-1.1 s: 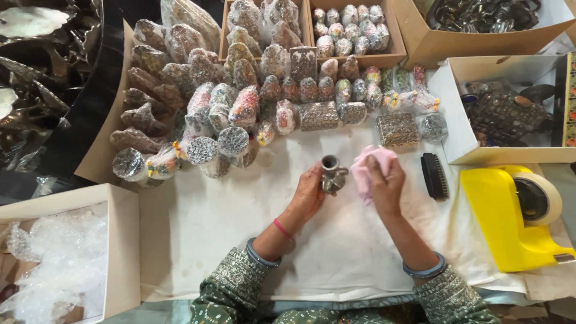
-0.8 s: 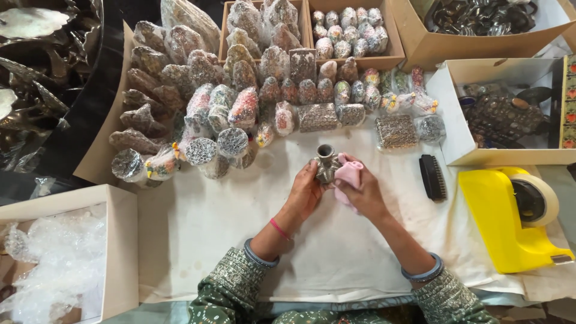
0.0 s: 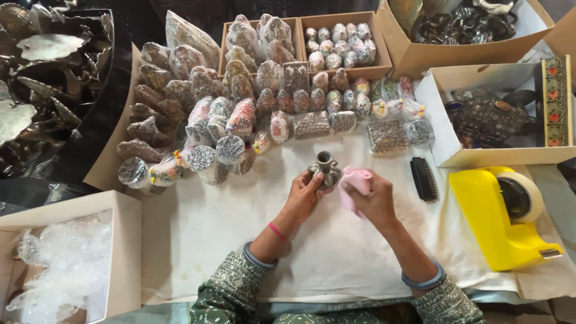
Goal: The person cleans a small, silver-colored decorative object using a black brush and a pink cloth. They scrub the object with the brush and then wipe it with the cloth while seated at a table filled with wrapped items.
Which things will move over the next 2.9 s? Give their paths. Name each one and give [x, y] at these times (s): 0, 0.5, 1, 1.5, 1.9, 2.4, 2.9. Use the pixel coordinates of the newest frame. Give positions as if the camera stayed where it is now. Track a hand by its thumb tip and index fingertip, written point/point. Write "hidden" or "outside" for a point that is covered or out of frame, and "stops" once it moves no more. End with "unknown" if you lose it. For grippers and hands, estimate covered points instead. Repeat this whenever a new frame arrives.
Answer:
small silver decorative vase: [325, 171] [327, 179] [330, 179] [332, 180] [329, 181] [325, 174] [329, 166]
pink cloth: [355, 186] [345, 179] [368, 177] [365, 177] [348, 184] [338, 190] [343, 185]
left hand: [319, 174]/[328, 166] [330, 182]/[334, 174] [325, 180]/[326, 175] [321, 177]/[325, 173] [317, 174]/[322, 175] [314, 170]/[318, 169] [319, 168]/[315, 158]
right hand: [346, 183]/[352, 172] [342, 183]/[339, 170] [360, 171]/[362, 163] [365, 166]/[364, 161] [338, 189]/[335, 171] [335, 196]/[332, 174] [340, 187]/[337, 169]

